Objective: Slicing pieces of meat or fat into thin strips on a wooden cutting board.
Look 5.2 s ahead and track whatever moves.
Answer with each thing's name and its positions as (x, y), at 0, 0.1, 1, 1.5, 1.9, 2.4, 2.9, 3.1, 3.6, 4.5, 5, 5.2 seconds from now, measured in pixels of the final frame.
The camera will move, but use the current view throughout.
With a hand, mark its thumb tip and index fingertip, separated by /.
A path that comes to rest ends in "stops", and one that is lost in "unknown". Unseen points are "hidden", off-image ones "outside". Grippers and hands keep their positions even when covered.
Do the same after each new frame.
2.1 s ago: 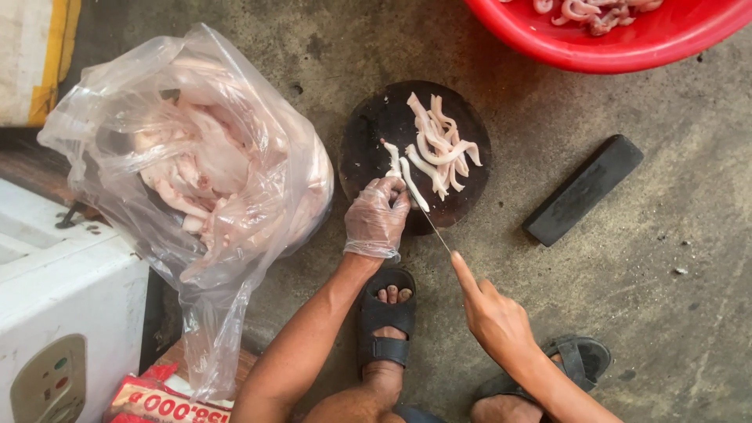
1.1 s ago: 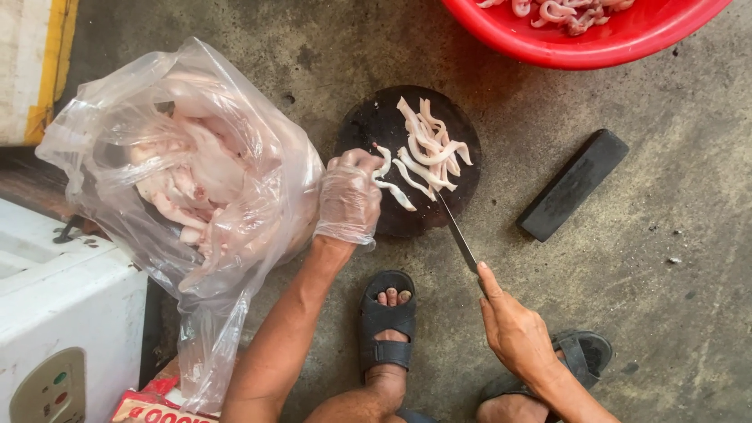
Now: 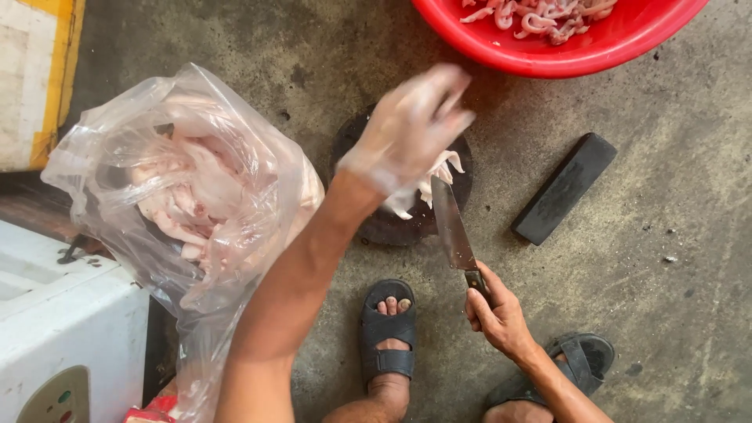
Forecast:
kitchen knife with dark handle: (455, 235) (455, 235) (457, 232) (453, 237) (443, 235) (448, 230) (428, 243) (427, 242) (425, 224) (417, 224) (411, 223) (411, 220)
short white strip of fat: (495, 67) (524, 23) hidden hidden hidden hidden hidden hidden hidden hidden hidden hidden
long thin white strip of fat: (399, 209) (399, 209) (392, 198) (393, 186) (396, 182) (392, 185) (382, 171) (378, 164) stops
left hand: (463, 116)/(460, 77) (518, 69)/outside (380, 187)/(387, 173) (391, 195)/(389, 186) (382, 178)/(380, 171) (388, 180)/(387, 177) (358, 138)/(355, 136) (353, 137)/(341, 120) (399, 224)/(398, 223) (390, 203)/(388, 192) (391, 200)/(387, 188) (389, 199)/(387, 184)
right hand: (470, 295)/(468, 259) (469, 296)/(468, 259) (471, 293)/(472, 257) (469, 295)/(469, 258) (460, 293)/(460, 256) (462, 289)/(465, 251) (453, 303)/(455, 262) (453, 305)/(456, 265) (450, 292)/(450, 250) (442, 284)/(439, 246) stops

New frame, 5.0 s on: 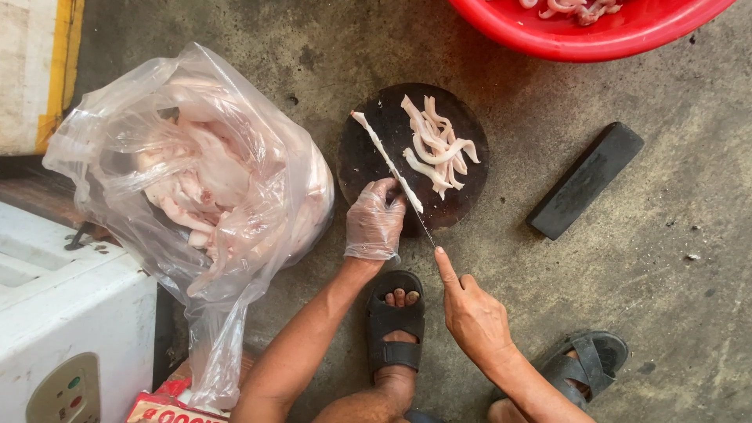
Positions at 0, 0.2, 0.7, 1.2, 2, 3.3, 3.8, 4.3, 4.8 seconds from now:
kitchen knife with dark handle: (421, 221) (421, 218) (423, 214) (407, 168) (436, 237) (444, 260) (495, 241) (493, 233) (488, 228)
long thin white strip of fat: (388, 161) (387, 161) (386, 157) (383, 148) (395, 174) (408, 206) hidden hidden hidden
short thick strip of fat: (424, 170) (424, 170) (424, 170) (424, 170) (424, 170) (424, 170) (425, 174) (426, 178) (424, 207)
left hand: (401, 198)/(397, 185) (399, 197)/(397, 181) (396, 187)/(399, 172) (404, 185)/(400, 179) (380, 173)/(380, 169) (404, 218)/(414, 203) (501, 41)/(498, 31) (414, 181)/(410, 175) (417, 218)/(431, 206)
right hand: (451, 288)/(443, 248) (450, 286)/(444, 246) (446, 279)/(444, 238) (433, 241)/(422, 202) (469, 283)/(473, 255) (481, 317)/(469, 297) (507, 311)/(497, 289) (505, 305)/(495, 284) (500, 300)/(492, 279)

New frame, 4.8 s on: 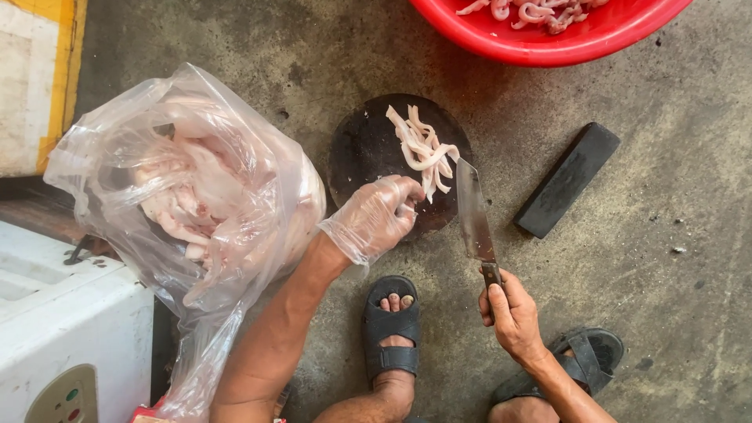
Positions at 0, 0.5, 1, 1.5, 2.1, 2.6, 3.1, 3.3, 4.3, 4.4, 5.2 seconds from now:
kitchen knife with dark handle: (476, 221) (451, 223) (414, 199) (408, 196) (405, 192) (378, 155) (448, 250) (441, 234) (436, 236) (443, 231) (502, 205)
short thick strip of fat: (411, 202) (396, 187) (393, 176) (393, 175) (390, 172) (382, 167) (389, 174) (394, 174) (470, 33) hidden hidden
long wide pale strip of fat: (431, 160) (431, 160) (431, 160) (431, 160) (431, 160) (431, 160) (431, 160) (431, 160) hidden hidden (444, 149)
left hand: (403, 210)/(416, 198) (381, 164)/(385, 153) (379, 179)/(378, 166) (390, 183)/(383, 166) (387, 177)/(379, 165) (381, 174)/(376, 166) (384, 174)/(375, 160) (393, 201)/(391, 197) (484, 68)/(475, 37) (482, 54)/(474, 14) (440, 156)/(448, 145)
right hand: (492, 290)/(483, 270) (468, 288)/(473, 260) (444, 260)/(433, 227) (439, 255)/(426, 220) (438, 248)/(423, 216) (415, 217)/(399, 185) (483, 311)/(479, 268) (473, 290)/(470, 248) (463, 294)/(462, 254) (467, 292)/(468, 252) (499, 272)/(515, 238)

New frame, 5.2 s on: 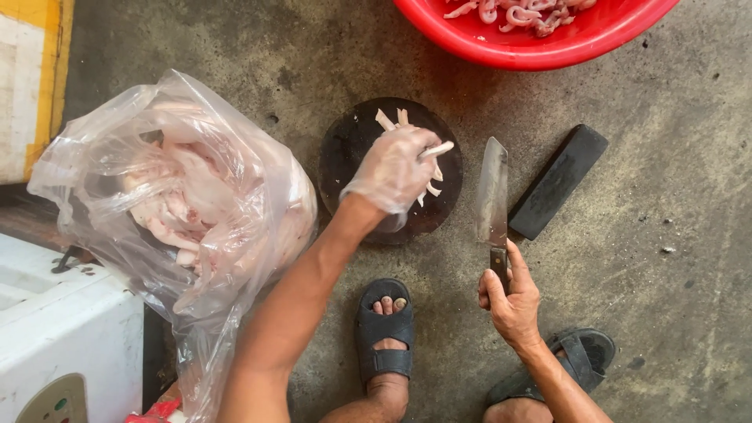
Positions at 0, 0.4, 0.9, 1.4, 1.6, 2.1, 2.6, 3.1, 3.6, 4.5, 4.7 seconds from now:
kitchen knife with dark handle: (493, 206) (479, 198) (474, 199) (439, 215) (431, 220) (435, 208) (435, 210) (438, 209) (424, 202) (391, 172) (387, 169)
long wide pale strip of fat: (435, 150) (392, 194) (399, 212) (382, 181) (382, 178) (379, 173) (379, 171) (380, 169) (383, 172) (379, 165) (378, 164)
left hand: (431, 158)/(439, 146) (405, 211)/(404, 209) (400, 216)/(401, 208) (366, 143)/(365, 137) (356, 130)/(353, 119) (388, 196)/(386, 193) (408, 222)/(407, 216) (406, 208)/(408, 207) (397, 217)/(395, 210) (353, 154)/(352, 140) (352, 148)/(349, 136)
right hand: (491, 273)/(507, 239) (480, 266)/(494, 230) (477, 266)/(491, 230) (460, 275)/(464, 239) (458, 278)/(458, 241) (460, 272)/(463, 234) (461, 274)/(464, 236) (462, 273)/(466, 234) (452, 262)/(449, 228) (428, 234)/(415, 198) (424, 229)/(409, 194)

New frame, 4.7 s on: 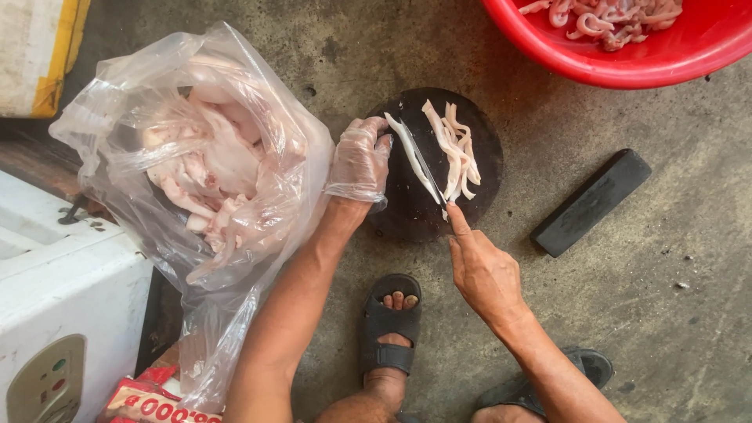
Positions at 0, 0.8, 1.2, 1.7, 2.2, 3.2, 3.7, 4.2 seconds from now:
left hand: (390, 141)/(389, 126) (402, 149)/(398, 135) (400, 142)/(397, 127) (422, 202)/(426, 194) (402, 155)/(400, 141) (405, 149)/(402, 133) stops
right hand: (455, 240)/(447, 201) (452, 239)/(446, 200) (453, 239)/(448, 199) (457, 239)/(454, 199) (446, 240)/(443, 201) (438, 242)/(433, 202) stops

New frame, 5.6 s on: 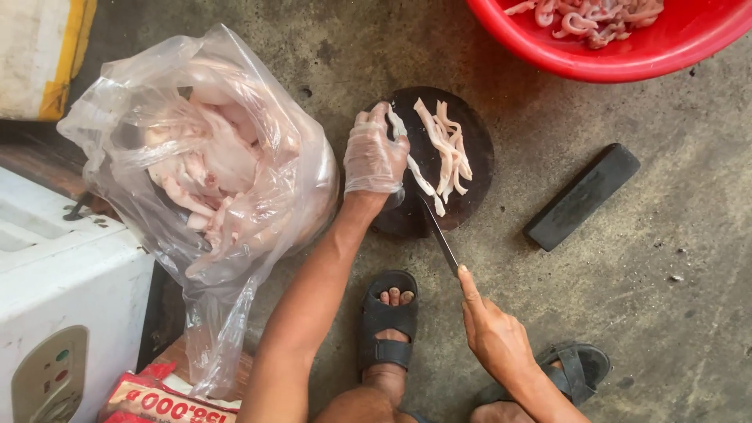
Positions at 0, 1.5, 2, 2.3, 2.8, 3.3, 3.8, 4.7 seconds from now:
kitchen knife with dark handle: (443, 241) (461, 237) (480, 209) (458, 214) (431, 211) (429, 212) (443, 220) (443, 220)
long wide pale strip of fat: (414, 167) (435, 203) (409, 167) (410, 169) (409, 163) (406, 162) (407, 158) (403, 156)
left hand: (396, 138)/(384, 106) (557, 64)/(556, 9) (415, 200)/(419, 199) (409, 213)/(413, 205) (405, 186)/(408, 172) (405, 186)/(409, 173) (415, 191)/(418, 176) (403, 197)/(399, 178)
right hand: (466, 311)/(467, 268) (471, 310)/(485, 269) (481, 282)/(501, 241) (469, 286)/(482, 245) (449, 280)/(455, 240) (448, 279)/(452, 240) (455, 291)/(466, 252) (457, 291)/(466, 251)

